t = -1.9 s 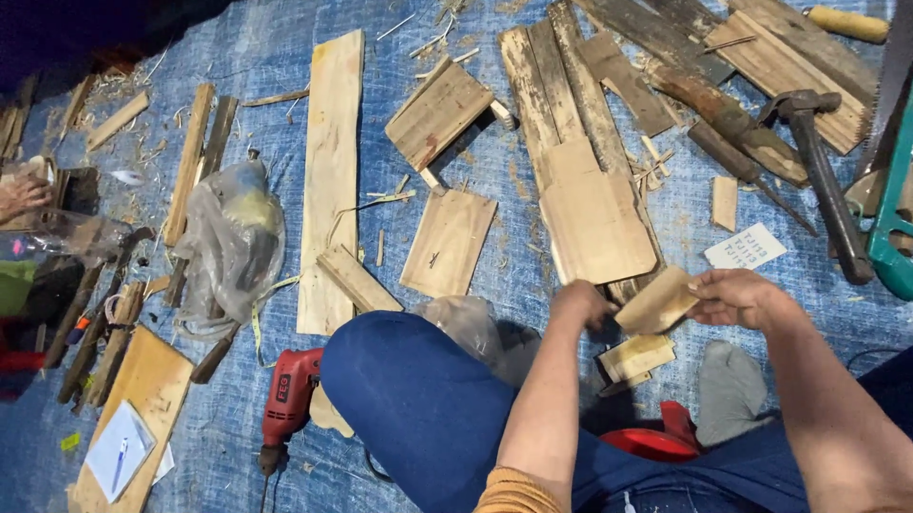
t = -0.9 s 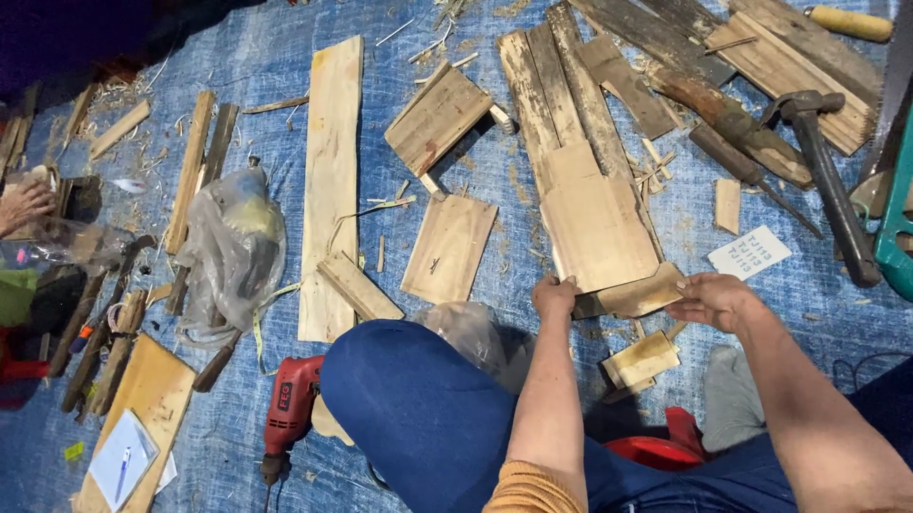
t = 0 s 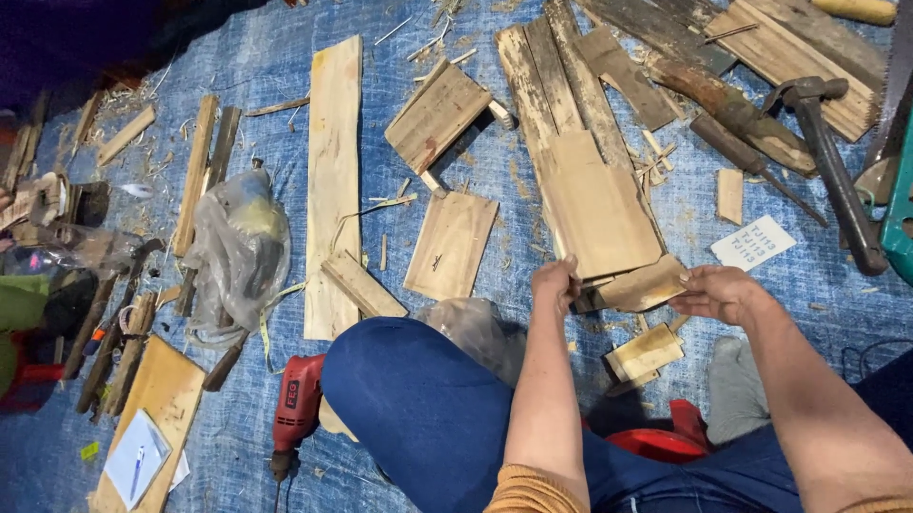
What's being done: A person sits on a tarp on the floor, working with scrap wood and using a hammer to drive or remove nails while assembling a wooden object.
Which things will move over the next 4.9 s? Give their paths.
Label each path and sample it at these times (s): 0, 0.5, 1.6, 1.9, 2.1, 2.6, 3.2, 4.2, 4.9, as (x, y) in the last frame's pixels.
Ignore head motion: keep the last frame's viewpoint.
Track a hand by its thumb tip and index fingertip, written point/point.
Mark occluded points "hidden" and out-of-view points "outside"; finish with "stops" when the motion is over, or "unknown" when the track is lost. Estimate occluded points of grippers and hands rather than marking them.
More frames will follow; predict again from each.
small curved wooden piece: (642, 285) (629, 280) (615, 278) (615, 281) (614, 280) (613, 280) (614, 281) hidden hidden
right hand: (685, 281)/(679, 279) (672, 277)/(667, 277) (651, 269)/(656, 260) (651, 271)/(656, 261) (654, 269)/(656, 261) (659, 264)/(659, 255) (655, 260)/(662, 252) stops

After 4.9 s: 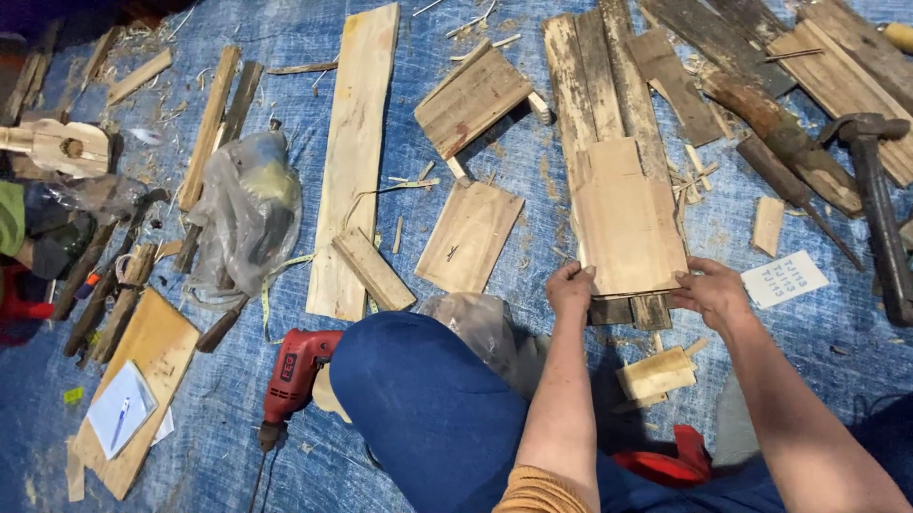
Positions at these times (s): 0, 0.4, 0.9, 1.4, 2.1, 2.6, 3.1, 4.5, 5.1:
wide notched wooden board: (628, 222) (624, 223) (624, 221) (624, 220) (629, 206) (633, 193) (634, 191) (654, 202) (656, 200)
left hand: (588, 269)/(577, 268) (586, 273)/(579, 269) (587, 276)/(581, 270) (587, 273)/(582, 269) (631, 254)/(629, 251) (636, 255)/(632, 258) (638, 252)/(635, 258) (634, 268)/(632, 251) (628, 258)/(629, 248)
right hand: (677, 272)/(688, 260) (676, 273)/(680, 262) (678, 275)/(681, 262) (678, 269)/(683, 257) (661, 259)/(703, 244) (660, 261)/(696, 242) (662, 258)/(693, 238) (711, 258)/(718, 258) (709, 259)/(714, 258)

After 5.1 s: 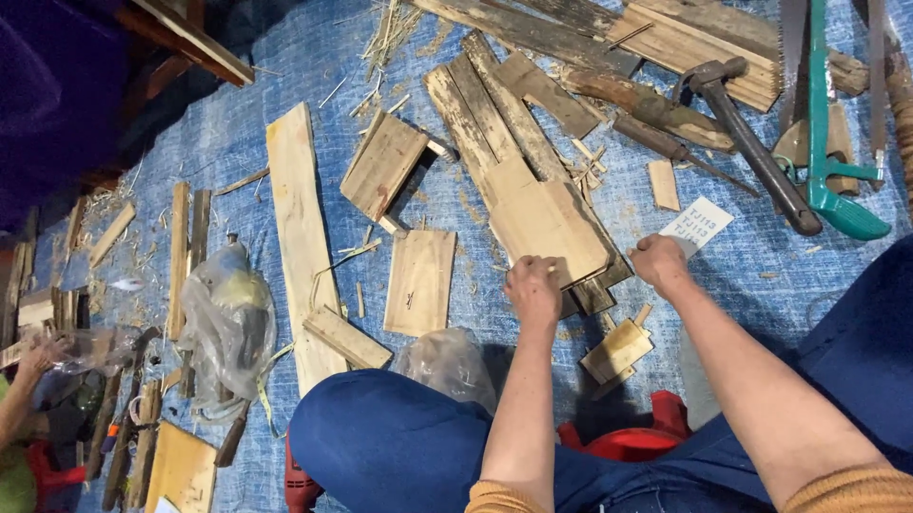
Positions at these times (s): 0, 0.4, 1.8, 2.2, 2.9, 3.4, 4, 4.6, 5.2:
wide notched wooden board: (544, 222) (523, 236) stops
small metal nail: hidden hidden hidden hidden hidden hidden hidden (490, 298) (530, 264)
left hand: (558, 272)/(555, 263) (540, 263)/(534, 250) (416, 428)/(415, 421) (399, 349)/(398, 343) (406, 320)/(402, 324) (412, 319)/(404, 328) (359, 298)/(368, 283) (476, 313)/(483, 311) (513, 270)/(514, 264)
right hand: (632, 249)/(640, 245) (633, 253)/(643, 250) (643, 243)/(640, 244) (656, 246)/(657, 246) (672, 257)/(675, 253) (670, 256)/(674, 253) (564, 241)/(560, 235) (514, 304)/(501, 281) (543, 262)/(540, 262)

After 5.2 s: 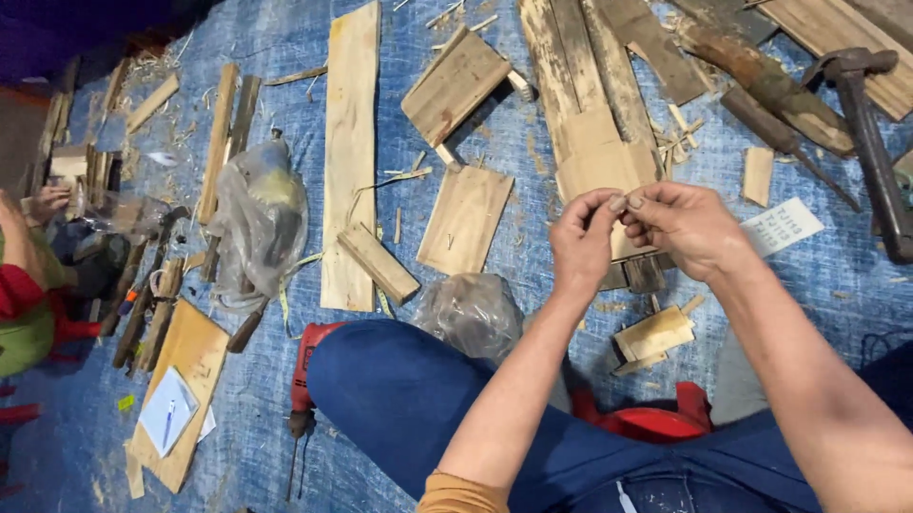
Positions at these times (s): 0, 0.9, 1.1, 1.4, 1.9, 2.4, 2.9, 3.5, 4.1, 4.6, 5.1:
small metal nail: (626, 201) (580, 221) (596, 224) (608, 226) (622, 237) (632, 237) (634, 238) (636, 234) stops
left hand: (611, 202)/(612, 196) (571, 218)/(569, 216) (590, 225)/(589, 223) (602, 228)/(599, 227) (620, 234)/(618, 233) (626, 234)/(626, 232) (630, 237)/(631, 232) stops
right hand: (638, 203)/(634, 202) (634, 225)/(687, 175) (631, 227)/(683, 174) (635, 229)/(682, 174) (633, 233)/(679, 178) (653, 222)/(693, 184) (657, 221)/(690, 193) (660, 221)/(690, 196) (658, 215)/(682, 196) (654, 217)/(676, 201) (663, 223)/(680, 208)

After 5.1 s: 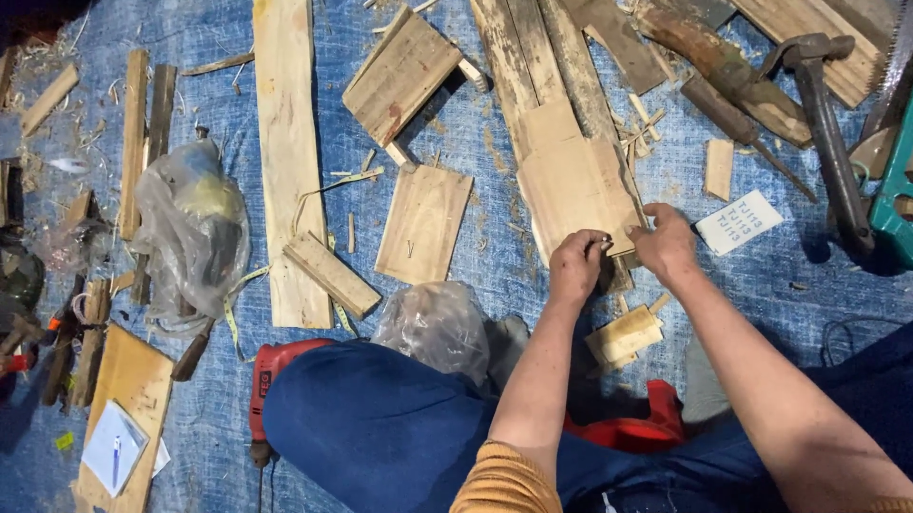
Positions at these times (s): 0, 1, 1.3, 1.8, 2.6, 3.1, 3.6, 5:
claw hammer: (827, 137) (827, 137) (827, 137) (844, 125) (871, 96) (822, 163) (775, 225) (720, 267)
left hand: (602, 245)/(605, 242) (600, 248)/(603, 243) (600, 244)/(607, 244) (600, 250)/(607, 242) (603, 254)/(607, 249) (586, 242)/(590, 242) (582, 226)/(583, 220) (601, 238)/(605, 232)
right hand: (630, 230)/(646, 212) (606, 242)/(629, 221) (612, 237)/(633, 222) (825, 181)/(866, 159) (817, 149)/(827, 154) (775, 163)/(806, 152) (747, 186)/(769, 173) (678, 238)/(690, 207)

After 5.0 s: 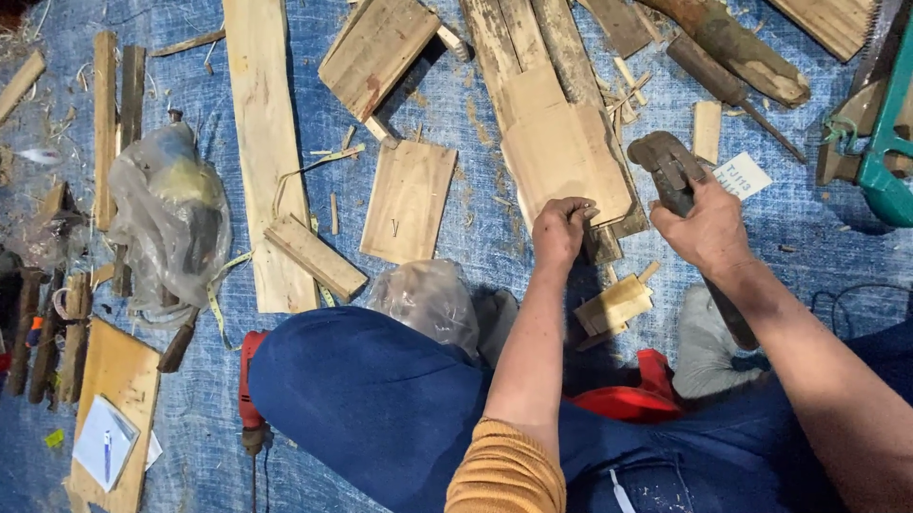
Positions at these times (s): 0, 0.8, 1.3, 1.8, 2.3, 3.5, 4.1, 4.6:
claw hammer: (702, 235) (684, 241) (663, 246) (654, 249) (651, 243) stops
right hand: (662, 211)/(672, 179) (642, 217)/(653, 202) (630, 241)/(649, 216) (625, 247)/(641, 221) (624, 241)/(639, 228) (619, 241)/(632, 233) (621, 238)/(640, 230) (620, 243)/(638, 230)

